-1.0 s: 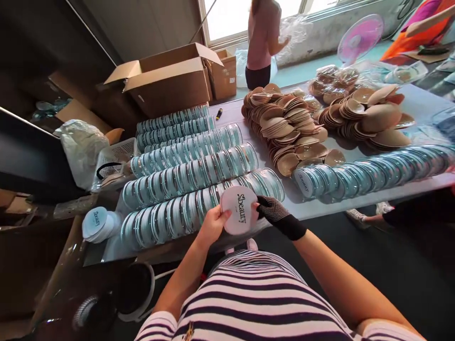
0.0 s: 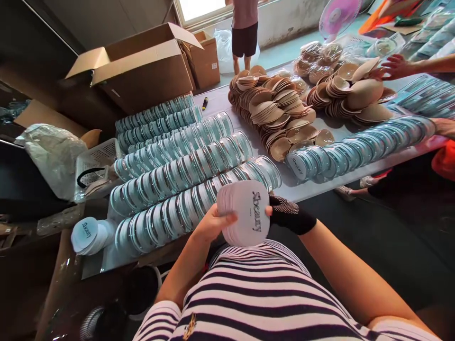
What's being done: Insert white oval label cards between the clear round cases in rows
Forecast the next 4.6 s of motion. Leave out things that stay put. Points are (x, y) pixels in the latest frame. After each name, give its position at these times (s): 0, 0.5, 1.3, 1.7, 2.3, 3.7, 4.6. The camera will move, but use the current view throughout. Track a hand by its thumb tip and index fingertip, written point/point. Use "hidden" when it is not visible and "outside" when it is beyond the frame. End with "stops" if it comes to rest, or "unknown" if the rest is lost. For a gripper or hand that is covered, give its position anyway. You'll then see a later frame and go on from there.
stack of white oval label cards: (244, 213) (234, 194) (249, 147) (252, 151) (253, 152) (256, 155) (236, 156)
white oval label card: hidden hidden (293, 194) (273, 177) (271, 178) hidden hidden
left hand: (240, 213)/(244, 201) (229, 196)/(226, 192) (241, 150)/(243, 145) (246, 155)/(247, 150) (246, 156)/(247, 150) (254, 159)/(248, 153) (231, 161)/(230, 156)
right hand: (262, 209)/(251, 205) (257, 191)/(259, 174) (310, 199)/(306, 198) (280, 180)/(282, 179) (275, 180)/(275, 182) (287, 160)/(286, 155) (268, 200)/(269, 199)

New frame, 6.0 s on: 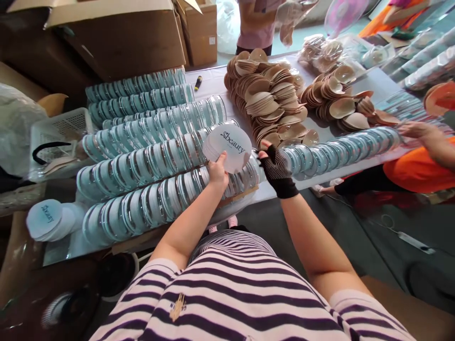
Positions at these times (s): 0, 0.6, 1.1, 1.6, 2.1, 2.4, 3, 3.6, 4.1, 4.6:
stack of white oval label cards: (227, 148) (210, 152) (212, 149) (212, 153) (210, 154) (208, 156) (196, 159) (195, 158) (195, 157) (194, 161)
white oval label card: hidden (261, 168) (232, 183) (233, 180) hidden hidden hidden hidden hidden hidden
white oval label card: hidden hidden hidden hidden hidden hidden (249, 169) (218, 188) (216, 184) hidden
left hand: (225, 152)/(218, 146) (206, 157)/(203, 151) (206, 155)/(207, 150) (206, 157)/(206, 151) (205, 157)/(200, 151) (204, 160)/(200, 153) (193, 165)/(189, 158) (190, 162)/(186, 154) (190, 162)/(186, 155) (192, 165)/(188, 158)
right hand: (255, 157)/(253, 152) (263, 180)/(268, 181) (235, 194)/(242, 190) (235, 186)/(236, 186) (225, 191)/(226, 197) (235, 171)/(238, 170) (241, 188)/(248, 182) (221, 194)/(226, 193) (217, 195)/(218, 196) (217, 166)/(224, 153)

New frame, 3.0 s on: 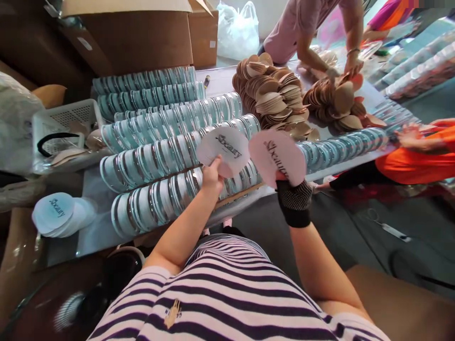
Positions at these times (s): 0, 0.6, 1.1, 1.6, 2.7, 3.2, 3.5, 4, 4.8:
stack of white oval label cards: (223, 151) (218, 150) (218, 150) (220, 153) (207, 153) (208, 154) (205, 155) (202, 161) (187, 157)
white oval label card: (277, 159) (239, 180) (235, 177) hidden hidden hidden hidden hidden hidden
white oval label card: hidden hidden hidden hidden hidden hidden hidden (213, 159) (224, 204)
left hand: (220, 156)/(215, 150) (215, 154)/(209, 147) (215, 154)/(208, 147) (219, 156)/(213, 150) (203, 156)/(197, 150) (204, 157)/(199, 153) (202, 158)/(197, 154) (205, 164)/(200, 159) (182, 160)/(178, 156)
right hand: (271, 176)/(272, 172) (244, 185)/(246, 185) (237, 187)/(236, 188) (245, 157)/(249, 145) (231, 191)/(234, 191) (226, 193)/(226, 191) (216, 192)/(218, 192) (221, 171)/(229, 151) (232, 214)/(234, 209)

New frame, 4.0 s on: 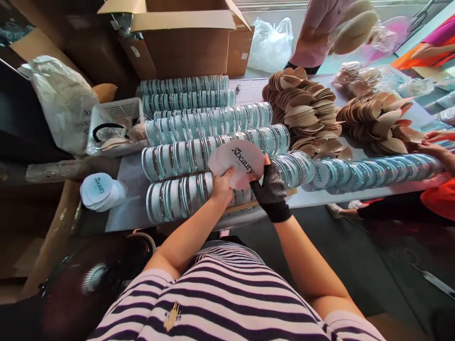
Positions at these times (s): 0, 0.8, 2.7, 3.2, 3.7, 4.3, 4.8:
stack of white oval label cards: (232, 163) (216, 157) (212, 162) (199, 157) (201, 159) (201, 159) (196, 164)
white oval label card: (243, 162) (246, 208) hidden hidden hidden hidden hidden
white oval label card: hidden hidden hidden (230, 215) (222, 194) (215, 192) hidden
left hand: (234, 166)/(229, 161) (212, 159)/(208, 155) (206, 164)/(203, 160) (196, 160)/(192, 157) (197, 161)/(193, 156) (198, 162)/(193, 157) (201, 168)/(198, 165)
right hand: (250, 175)/(260, 157) (254, 219)/(255, 215) unknown

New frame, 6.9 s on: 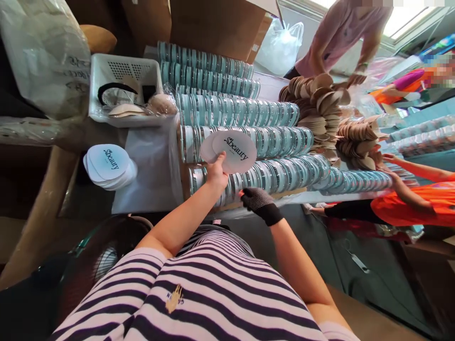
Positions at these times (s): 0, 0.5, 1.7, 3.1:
stack of white oval label cards: (229, 151) (216, 149) (199, 146) (184, 148)
white oval label card: hidden (256, 157) (220, 186) hidden
left hand: (224, 151)/(218, 146) (219, 151)/(214, 146) (199, 147)/(192, 143) (183, 145)/(177, 141)
right hand: (243, 185)/(239, 188) (252, 178)/(251, 176) (221, 198)/(221, 199) (206, 206)/(207, 188)

